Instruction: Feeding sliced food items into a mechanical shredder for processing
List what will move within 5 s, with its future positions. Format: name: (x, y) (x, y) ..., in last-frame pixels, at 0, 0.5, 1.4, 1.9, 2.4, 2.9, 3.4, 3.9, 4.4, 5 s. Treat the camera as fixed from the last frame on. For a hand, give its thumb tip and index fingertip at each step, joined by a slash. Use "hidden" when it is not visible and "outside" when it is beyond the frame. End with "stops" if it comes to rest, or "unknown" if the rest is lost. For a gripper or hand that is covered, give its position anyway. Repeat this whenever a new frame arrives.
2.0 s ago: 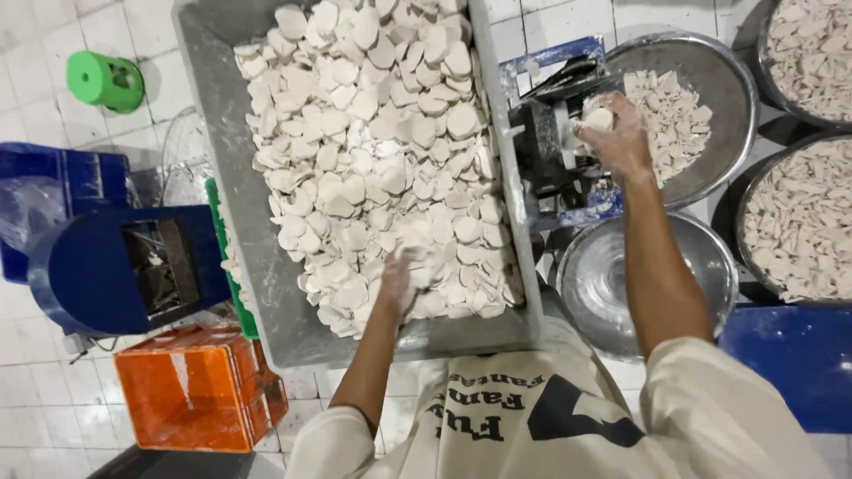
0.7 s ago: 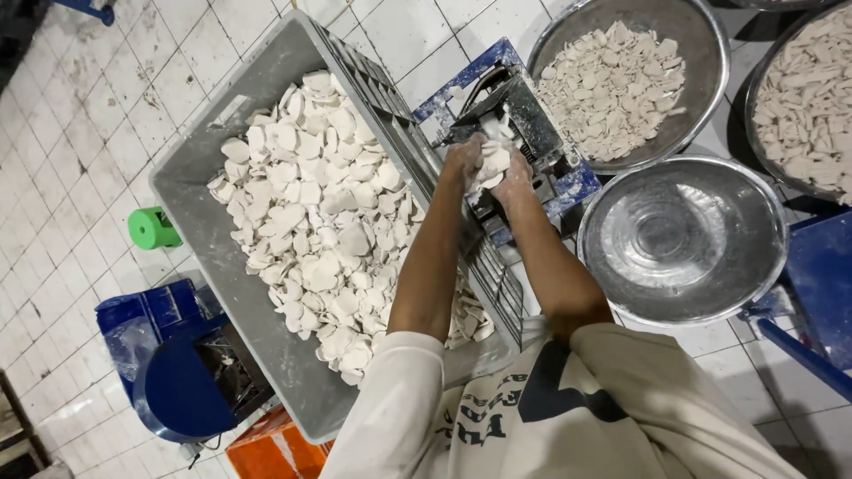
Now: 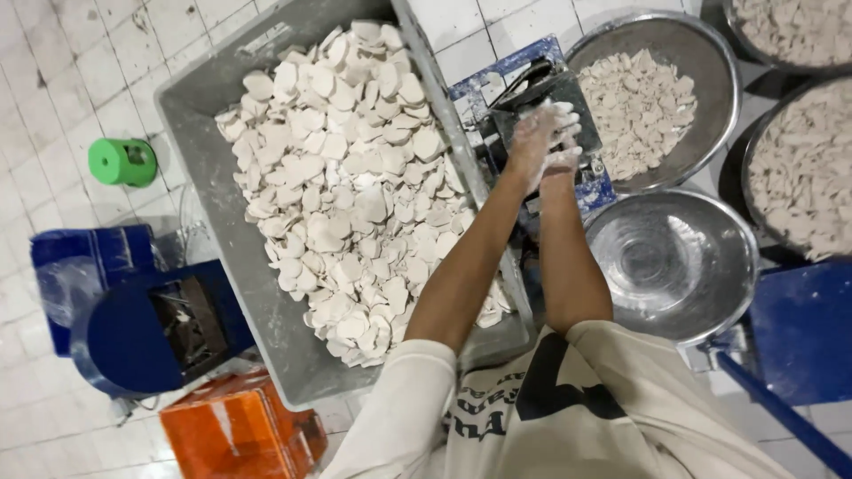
handful of white slices: hidden hidden (469, 243) (540, 166) (547, 157) hidden hidden hidden hidden hidden
handful of white slices: hidden hidden (453, 305) (408, 301) (374, 267) (533, 166) (531, 154) (537, 145) (539, 146) hidden
left hand: (546, 111)/(553, 103) (481, 266)/(453, 235) (457, 323)/(460, 298) (416, 299)/(389, 295) (396, 288)/(386, 262) (509, 153)/(525, 157) (540, 145)/(525, 146) (553, 152)/(529, 141) (524, 130)/(517, 133) (522, 101)/(533, 96)
right hand: (568, 133)/(563, 133) (421, 175)/(430, 149) (461, 258)/(469, 259) (536, 154)/(552, 135) (549, 153)/(562, 133) (576, 144)/(557, 144) (556, 153)/(543, 144) (556, 154)/(545, 145) (555, 158)/(546, 148) (562, 145)/(555, 136)

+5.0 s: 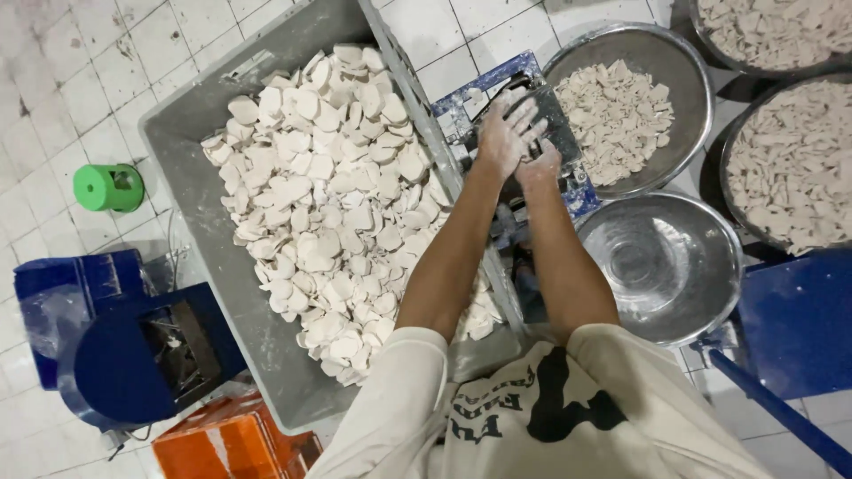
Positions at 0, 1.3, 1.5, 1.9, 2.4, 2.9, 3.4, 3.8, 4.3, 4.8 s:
handful of white slices: hidden (431, 189) (517, 136) (544, 127) hidden hidden hidden hidden hidden hidden
handful of white slices: hidden (378, 244) (344, 258) (394, 199) (501, 165) (506, 147) (521, 152) hidden hidden hidden
left hand: (502, 92)/(513, 89) (381, 253)/(376, 243) (349, 260)/(340, 257) (403, 230)/(383, 214) (496, 153)/(489, 144) (511, 162)/(506, 158) (528, 157)/(526, 149) (416, 230)/(393, 214) (484, 343)/(475, 306) (451, 336)/(460, 308)
right hand: (544, 140)/(536, 131) (425, 203)/(423, 193) (502, 144)/(504, 125) (544, 114)/(543, 117) (519, 154)/(504, 148) (518, 147)/(505, 146) (516, 146)/(511, 147) (474, 142)/(474, 136) (447, 269)/(438, 258) (466, 235)/(466, 218)

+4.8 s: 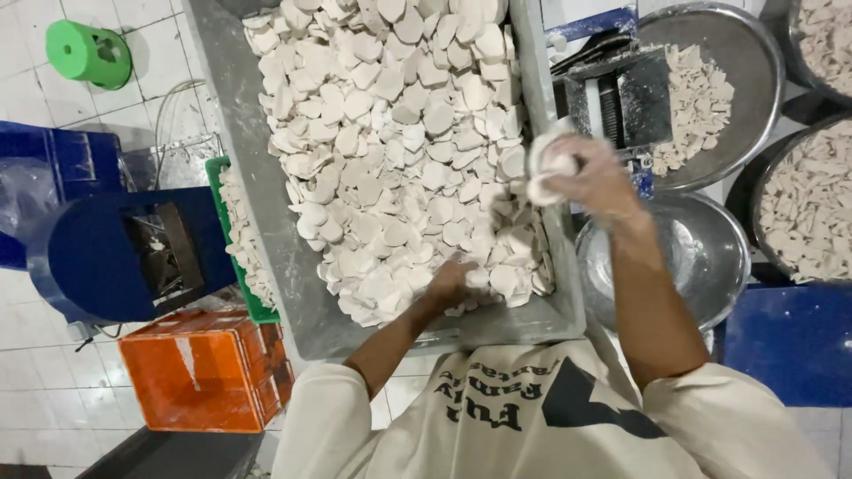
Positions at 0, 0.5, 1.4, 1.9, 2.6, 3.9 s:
handful of white slices: (552, 165) (615, 107) hidden hidden hidden hidden
handful of white slices: (482, 277) (476, 238) (569, 120) (582, 121) hidden hidden
left hand: (469, 291)/(480, 264) (479, 220)/(471, 210) (603, 100)/(564, 94) (480, 140)/(430, 123) (531, 255)/(524, 228) (498, 149)/(532, 154)
right hand: (537, 185)/(541, 166) (624, 107)/(626, 98) (581, 115)/(569, 116) (611, 115)/(599, 123) (448, 167)/(455, 128) (596, 118)/(606, 88)

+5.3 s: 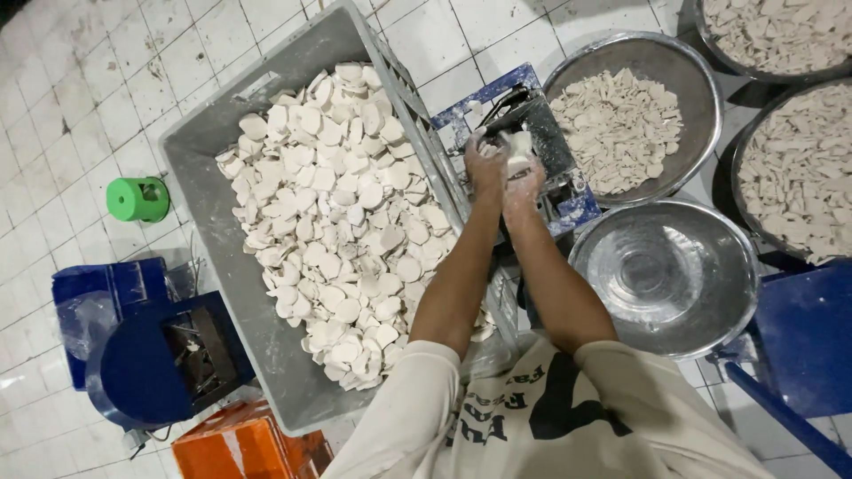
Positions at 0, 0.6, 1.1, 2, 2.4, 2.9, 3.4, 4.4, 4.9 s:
handful of white slices: hidden hidden hidden (401, 273) (510, 150) (512, 140) (529, 146) hidden hidden
left hand: (499, 140)/(477, 132) (431, 269)/(407, 246) (485, 336)/(476, 330) (398, 244)/(397, 229) (500, 130)/(493, 135) (509, 137)/(503, 132) (526, 147)/(499, 125) (421, 295)/(416, 274) (389, 311)/(384, 292)
right hand: (532, 152)/(526, 155) (397, 188)/(400, 166) (434, 281)/(425, 265) (529, 157)/(546, 116) (536, 138)/(551, 123) (533, 129)/(530, 134) (552, 142)/(541, 150) (388, 325)/(388, 292) (425, 229)/(430, 208)

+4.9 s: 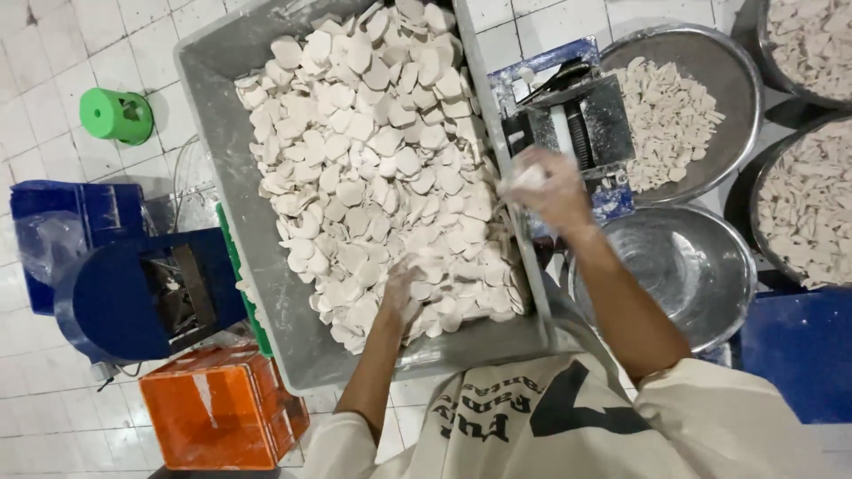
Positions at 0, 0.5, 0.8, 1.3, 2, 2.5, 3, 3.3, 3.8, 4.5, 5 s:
handful of white slices: (423, 277) (570, 164) (550, 155) (579, 138) hidden hidden hidden hidden hidden hidden hidden
handful of white slices: hidden hidden hidden hidden hidden (352, 239) (365, 216) (385, 182) (558, 109) (580, 120) (580, 116)
left hand: (430, 281)/(423, 260) (555, 159)/(565, 133) (563, 147)/(550, 136) (594, 143)/(573, 129) (408, 308)/(399, 274) (364, 254)/(374, 251) (368, 208)/(369, 199) (407, 174)/(406, 168) (546, 92)/(534, 98) (585, 125)/(572, 80) (591, 110)/(576, 86)
right hand: (499, 200)/(506, 178) (616, 114)/(587, 104) (573, 147)/(558, 141) (588, 128)/(575, 129) (599, 115)/(599, 110) (433, 287)/(421, 285) (445, 268)/(432, 221) (443, 221)/(438, 198) (604, 120)/(606, 112) (610, 90)/(590, 95) (609, 105)/(591, 99)

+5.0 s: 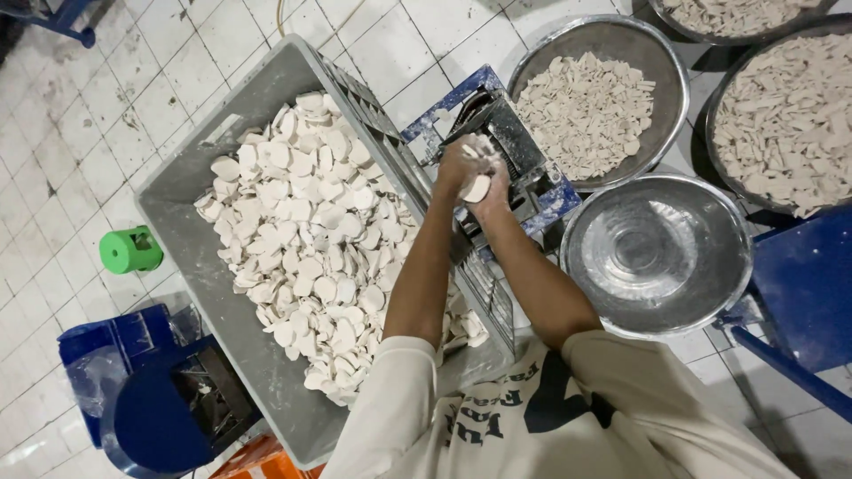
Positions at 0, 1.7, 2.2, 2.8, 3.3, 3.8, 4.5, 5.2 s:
steel bowl of shredded pieces: (596, 102) (596, 102) (582, 122) (621, 70) stops
handful of white slices: hidden hidden hidden hidden hidden hidden (322, 333) (519, 143)
right hand: (494, 156)/(479, 154) (610, 266)/(622, 265) (582, 229)/(592, 236) (543, 318)/(552, 319) (434, 249)/(431, 247) (430, 270)/(421, 248) (491, 156)/(500, 125) (533, 108)/(504, 119)

